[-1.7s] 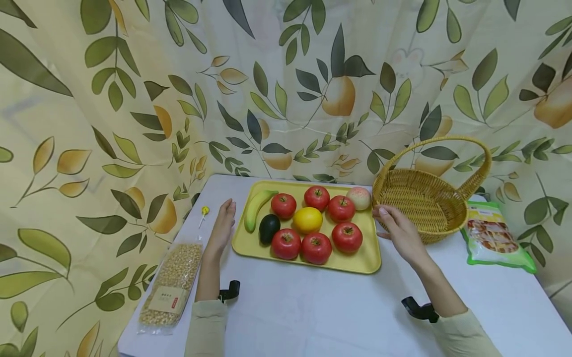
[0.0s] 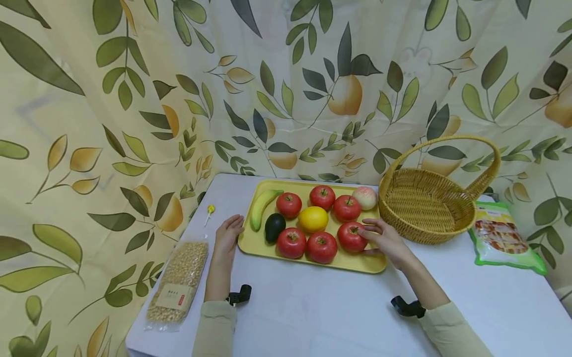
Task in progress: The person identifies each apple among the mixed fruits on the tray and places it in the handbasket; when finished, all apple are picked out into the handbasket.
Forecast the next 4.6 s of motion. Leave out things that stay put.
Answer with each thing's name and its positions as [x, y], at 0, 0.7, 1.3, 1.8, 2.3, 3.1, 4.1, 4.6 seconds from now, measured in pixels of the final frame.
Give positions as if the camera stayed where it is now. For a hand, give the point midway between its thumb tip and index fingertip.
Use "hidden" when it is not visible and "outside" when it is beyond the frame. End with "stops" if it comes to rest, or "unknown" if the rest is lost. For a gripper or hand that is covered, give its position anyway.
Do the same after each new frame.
red apple: [352, 237] [352, 237] [353, 237] [354, 237] [356, 232] [366, 221] [384, 206] [398, 196]
right hand: [370, 225] [371, 224] [371, 225] [371, 224] [375, 220] [385, 209] [404, 193] [415, 185]

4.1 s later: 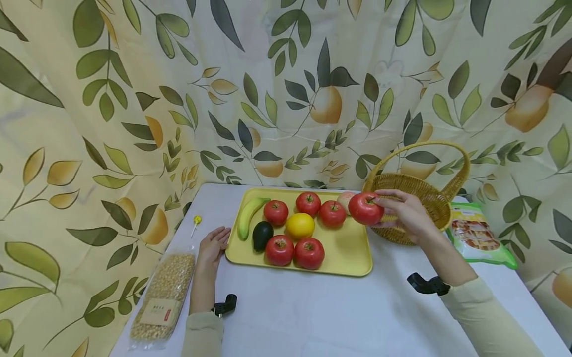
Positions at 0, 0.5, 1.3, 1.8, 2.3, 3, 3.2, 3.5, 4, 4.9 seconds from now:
red apple: [366, 208] [379, 199] [387, 194] [391, 190] [393, 189] [390, 188] [389, 188] [387, 190] [383, 193] [381, 198]
right hand: [384, 196] [395, 188] [402, 183] [405, 180] [408, 179] [406, 179] [406, 178] [405, 181] [400, 183] [396, 188]

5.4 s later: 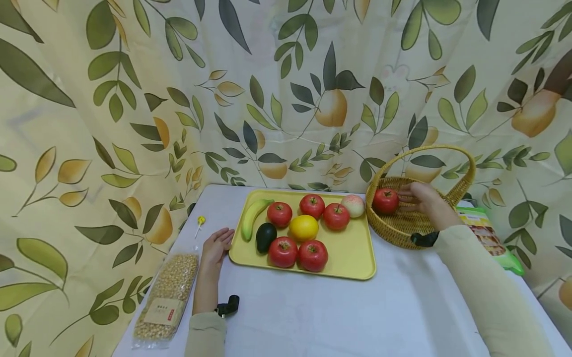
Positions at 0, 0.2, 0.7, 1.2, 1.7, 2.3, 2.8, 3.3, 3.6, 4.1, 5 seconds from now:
right hand: [410, 186] [411, 183] [410, 179] [387, 195] [350, 220] [330, 238] [324, 244] stops

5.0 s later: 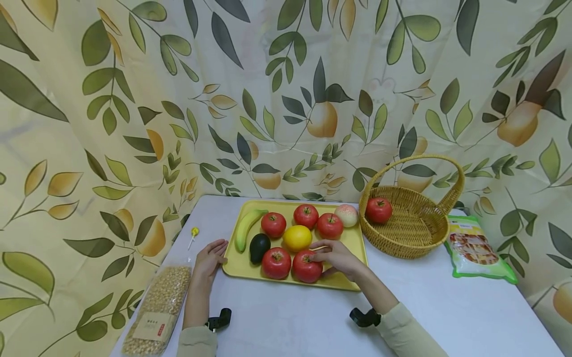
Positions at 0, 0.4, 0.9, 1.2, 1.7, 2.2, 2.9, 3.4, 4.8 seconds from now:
red apple: [307, 267] [307, 266] [308, 266] [311, 265] [321, 254] [336, 241] [353, 228] [361, 221] [390, 205]
right hand: [320, 251] [321, 251] [321, 251] [325, 247] [335, 240] [350, 228] [367, 216] [377, 209] [403, 193]

